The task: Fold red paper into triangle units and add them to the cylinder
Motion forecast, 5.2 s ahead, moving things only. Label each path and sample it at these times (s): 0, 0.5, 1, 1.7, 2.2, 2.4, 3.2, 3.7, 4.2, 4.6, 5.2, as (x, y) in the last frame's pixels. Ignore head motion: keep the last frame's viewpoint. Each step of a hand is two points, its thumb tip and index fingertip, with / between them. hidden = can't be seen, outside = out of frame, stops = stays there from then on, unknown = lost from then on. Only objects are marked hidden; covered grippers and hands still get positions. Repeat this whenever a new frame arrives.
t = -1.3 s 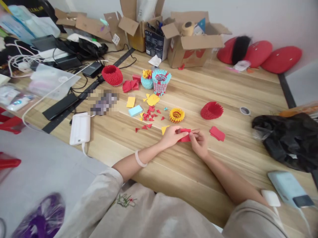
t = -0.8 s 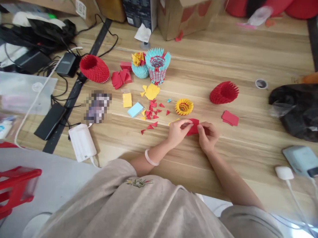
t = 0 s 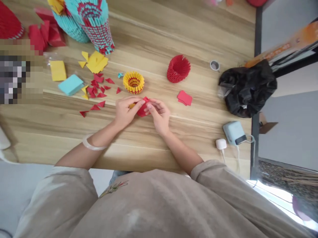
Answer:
small red paper sheet: (146, 101) (143, 103) (133, 107) (134, 110) (134, 109) (134, 110) (134, 110) (134, 112) (133, 111) (136, 109) (134, 108)
left hand: (144, 103)/(145, 102) (143, 104)/(144, 99) (131, 110)/(131, 104) (131, 111)/(132, 107) (132, 111)/(133, 107) (132, 112)/(133, 107) (132, 113)/(133, 107) (131, 112)/(133, 108) (131, 112)/(132, 109) (133, 113)/(133, 110) (130, 111)/(132, 108)
right hand: (148, 105)/(149, 100) (147, 102)/(146, 102) (134, 105)/(133, 105) (134, 107)/(135, 108) (134, 108)/(136, 109) (135, 107)/(135, 109) (134, 109)/(136, 110) (136, 108)/(136, 112) (134, 108)/(135, 112) (137, 107)/(138, 111) (131, 111)/(132, 115)

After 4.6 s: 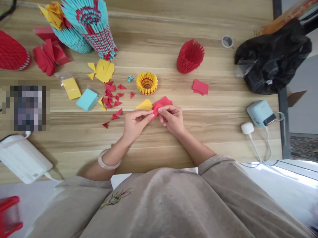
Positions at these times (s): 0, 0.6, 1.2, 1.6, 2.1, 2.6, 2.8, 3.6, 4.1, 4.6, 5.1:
small red paper sheet: (156, 110) (154, 110) (153, 114) (148, 116) (152, 116) (152, 114) (152, 115) (151, 119) stops
left hand: (155, 115)/(154, 112) (152, 114)/(153, 111) (151, 113)/(147, 103) (149, 114)/(147, 108) (153, 115)/(147, 112) (151, 118)/(149, 114) (151, 118)/(147, 115) (152, 115)/(150, 116) (153, 117)/(150, 113) (152, 117)/(150, 112) (151, 117)/(150, 116)
right hand: (159, 109)/(159, 112) (154, 114)/(154, 118) (156, 112)/(156, 115) (154, 118)/(152, 120) (154, 119)/(153, 113) (154, 116)/(155, 113) (154, 117)/(155, 113) (155, 117)/(155, 118) (150, 124)/(153, 115) (151, 124)/(151, 112) (156, 117)/(153, 115)

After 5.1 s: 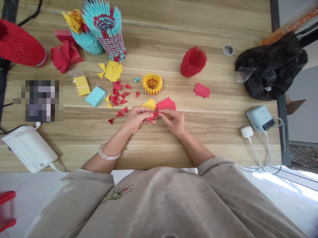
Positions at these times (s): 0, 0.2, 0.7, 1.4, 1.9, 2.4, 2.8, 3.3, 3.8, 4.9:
small red paper sheet: (154, 116) (151, 117) (150, 117) (155, 116) (153, 110) (153, 109) (154, 109) (157, 110) stops
left hand: (155, 115)/(154, 114) (154, 113)/(152, 114) (154, 114)/(152, 114) (156, 115)/(155, 117) (151, 110)/(150, 111) (154, 111)/(149, 110) (154, 113)/(154, 110) stops
right hand: (159, 115)/(157, 113) (159, 117)/(153, 115) (158, 121)/(151, 118) (157, 115)/(157, 116) (162, 112)/(156, 107) (157, 116)/(152, 116) (157, 115)/(155, 114) (158, 113)/(160, 112) stops

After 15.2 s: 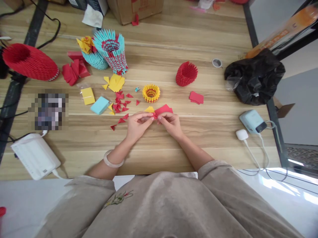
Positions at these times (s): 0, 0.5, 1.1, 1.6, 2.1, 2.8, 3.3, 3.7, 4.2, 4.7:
small red paper sheet: (155, 116) (156, 117) (155, 116) (155, 117) (156, 119) (156, 122) (158, 126) (157, 124) (155, 124) (154, 121)
left hand: (155, 118)/(154, 115) (156, 120)/(156, 117) (155, 118)/(153, 115) (156, 119)/(154, 116) (155, 119)/(153, 117) (157, 122)/(156, 121) (157, 129)/(156, 129) (156, 127)/(156, 127) (157, 126)/(154, 120) (155, 123)/(153, 122)
right hand: (158, 117)/(157, 120) (158, 118)/(159, 120) (157, 121)/(155, 123) (156, 119)/(158, 122) (157, 121)/(160, 122) (157, 121)/(159, 121) (158, 125)/(160, 124) (157, 124)/(158, 122) (157, 125)/(158, 123) (154, 123)/(155, 122)

